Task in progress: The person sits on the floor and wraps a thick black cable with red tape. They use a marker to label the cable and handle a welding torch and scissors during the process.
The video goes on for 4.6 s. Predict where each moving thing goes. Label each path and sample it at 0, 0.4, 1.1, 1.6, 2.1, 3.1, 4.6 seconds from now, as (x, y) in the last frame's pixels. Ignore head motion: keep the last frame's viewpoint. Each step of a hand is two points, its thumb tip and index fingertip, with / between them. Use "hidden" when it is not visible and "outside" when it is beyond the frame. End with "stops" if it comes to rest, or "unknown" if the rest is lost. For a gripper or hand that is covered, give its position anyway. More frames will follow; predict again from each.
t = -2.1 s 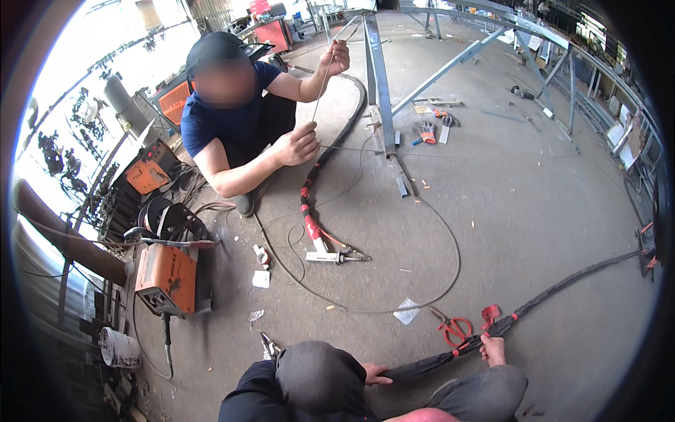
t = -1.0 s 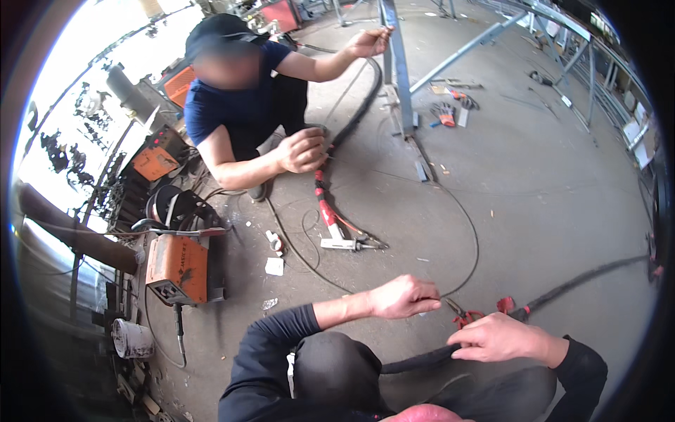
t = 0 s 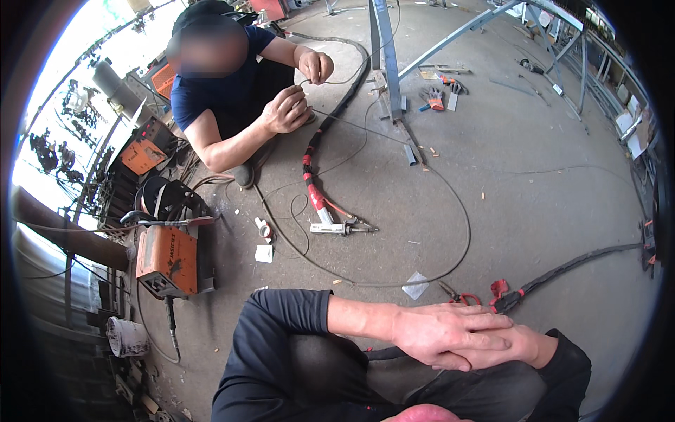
left hand: (460, 368)/(508, 342) (460, 371)/(504, 343) (461, 368)/(506, 339) (462, 364)/(508, 324) (457, 370)/(505, 325) (464, 363)/(502, 314) (327, 279)/(325, 275)
right hand: (445, 362)/(428, 352) (443, 364)/(428, 355) (442, 363)/(433, 359) (430, 350)/(410, 334) (429, 367)/(419, 354) (444, 361)/(428, 340) (445, 357)/(431, 332)

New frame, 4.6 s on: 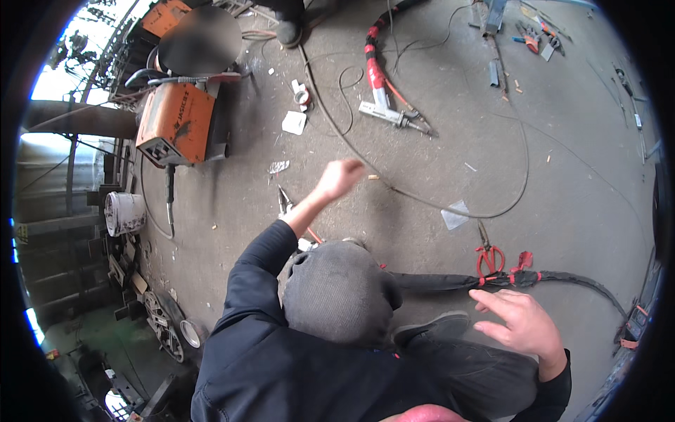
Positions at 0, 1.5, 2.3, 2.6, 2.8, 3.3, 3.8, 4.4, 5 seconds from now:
welding torch with thick black cable: (435, 283) (435, 283) (435, 283) (435, 283) (435, 283) (435, 283) (435, 283) (459, 283) (468, 280)
roll of red tape: (301, 98) (444, 236) (456, 267) (467, 272) (477, 294) (485, 322) (447, 337) (446, 336) (447, 330)
left hand: (363, 171)/(361, 166) (428, 244)/(434, 236) (452, 251)/(447, 254) (457, 243)/(450, 248) (462, 244)/(456, 249) (470, 249)/(464, 255) (437, 273)/(433, 271) (437, 284)/(441, 273) (431, 283)/(446, 273)
right hand: (478, 329)/(477, 294) (444, 276)/(455, 254) (452, 279)/(459, 274) (461, 286)/(477, 263) (470, 305)/(486, 289) (479, 333)/(489, 316) (447, 335)/(448, 335) (444, 335)/(444, 335) (444, 328)/(441, 330)

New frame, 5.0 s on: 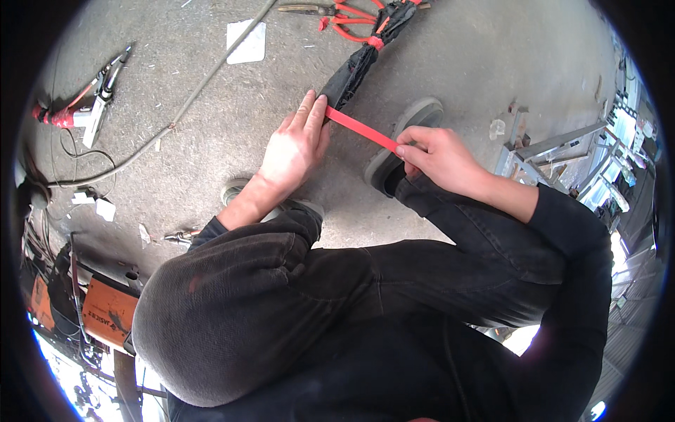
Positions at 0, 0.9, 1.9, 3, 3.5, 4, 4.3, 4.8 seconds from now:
welding torch with thick black cable: (335, 95) (316, 118) (315, 115) (314, 132) (298, 118) (297, 110) (309, 115) (310, 110)
roll of red tape: (404, 149) (270, 87) (289, 63) (341, 113) (425, 157) (344, 94) (268, 72) (265, 73)
left hand: (323, 126)/(321, 97) (287, 96)/(282, 100) (307, 81)/(280, 67) (331, 97)/(335, 108) (316, 84)/(321, 94) (286, 70)/(303, 78) (284, 79)/(299, 81) (273, 69)/(274, 69)
right hand: (399, 149)/(400, 151) (289, 93)/(278, 73) (283, 76)/(281, 45) (348, 122)/(345, 99) (413, 151)/(411, 136) (333, 102)/(323, 83) (287, 85)/(274, 62) (303, 81)/(291, 62)

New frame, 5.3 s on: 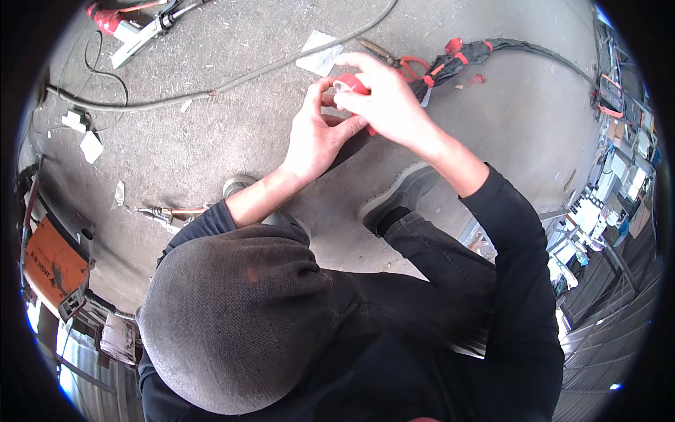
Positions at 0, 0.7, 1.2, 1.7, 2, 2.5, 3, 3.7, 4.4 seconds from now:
welding torch with thick black cable: (353, 143) (342, 151) (331, 146) (314, 140) (298, 96) (312, 98) (337, 73) (232, 172) (232, 172)
roll of red tape: (350, 87) (421, 184) (382, 162) (385, 158) (414, 153) (480, 143) (439, 96) (264, 48) (194, 228)
left hand: (360, 115)/(339, 86) (360, 128)/(361, 130) (369, 134)/(351, 130) (357, 124)/(343, 124) (343, 78)/(325, 81) (338, 64)/(337, 78) (343, 77)/(334, 65) (300, 76)/(312, 31) (330, 183)/(298, 97)
right hand: (339, 96)/(339, 60) (415, 179)/(411, 154) (377, 146)/(374, 154) (384, 159)/(387, 163) (483, 255)/(483, 256) (458, 127)/(454, 137) (425, 78)/(419, 91) (315, 52)/(287, 26) (292, 106)/(280, 97)

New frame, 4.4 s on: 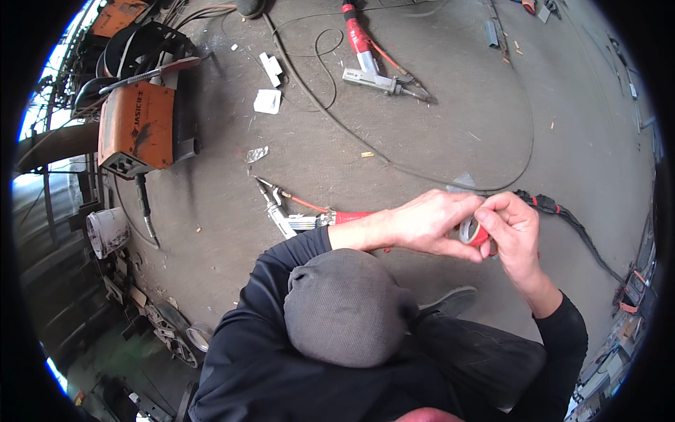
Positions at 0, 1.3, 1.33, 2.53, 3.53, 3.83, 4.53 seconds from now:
welding torch with thick black cable: (348, 217) (401, 227) (403, 232) hidden hidden hidden hidden
roll of red tape: (474, 231) (276, 75) (276, 75) hidden hidden hidden hidden
left hand: (471, 258)/(479, 212) (328, 247)/(325, 218) (326, 250)/(324, 221) unknown
right hand: (482, 216)/(480, 208) (434, 226)/(432, 221) (440, 231)/(438, 226) unknown

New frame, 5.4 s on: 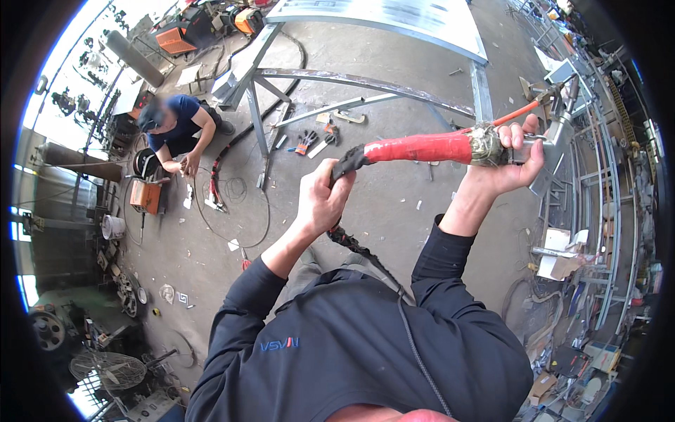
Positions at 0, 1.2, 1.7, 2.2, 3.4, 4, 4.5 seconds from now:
welding torch with thick black cable: (356, 158) (332, 307) (301, 318) (292, 312) (286, 378) (354, 397) (244, 420)
left hand: (351, 174)/(345, 171) (292, 311)/(296, 315) (258, 314)/(284, 323) (250, 308)/(275, 318) (294, 330)/(304, 309) (319, 409)/(340, 394) outside
right hand: (542, 147)/(532, 119) (507, 295)/(508, 272) (475, 316)/(477, 285) (468, 307)/(467, 270) (219, 217)/(237, 216) (274, 302)/(288, 299) (225, 335)/(233, 330)

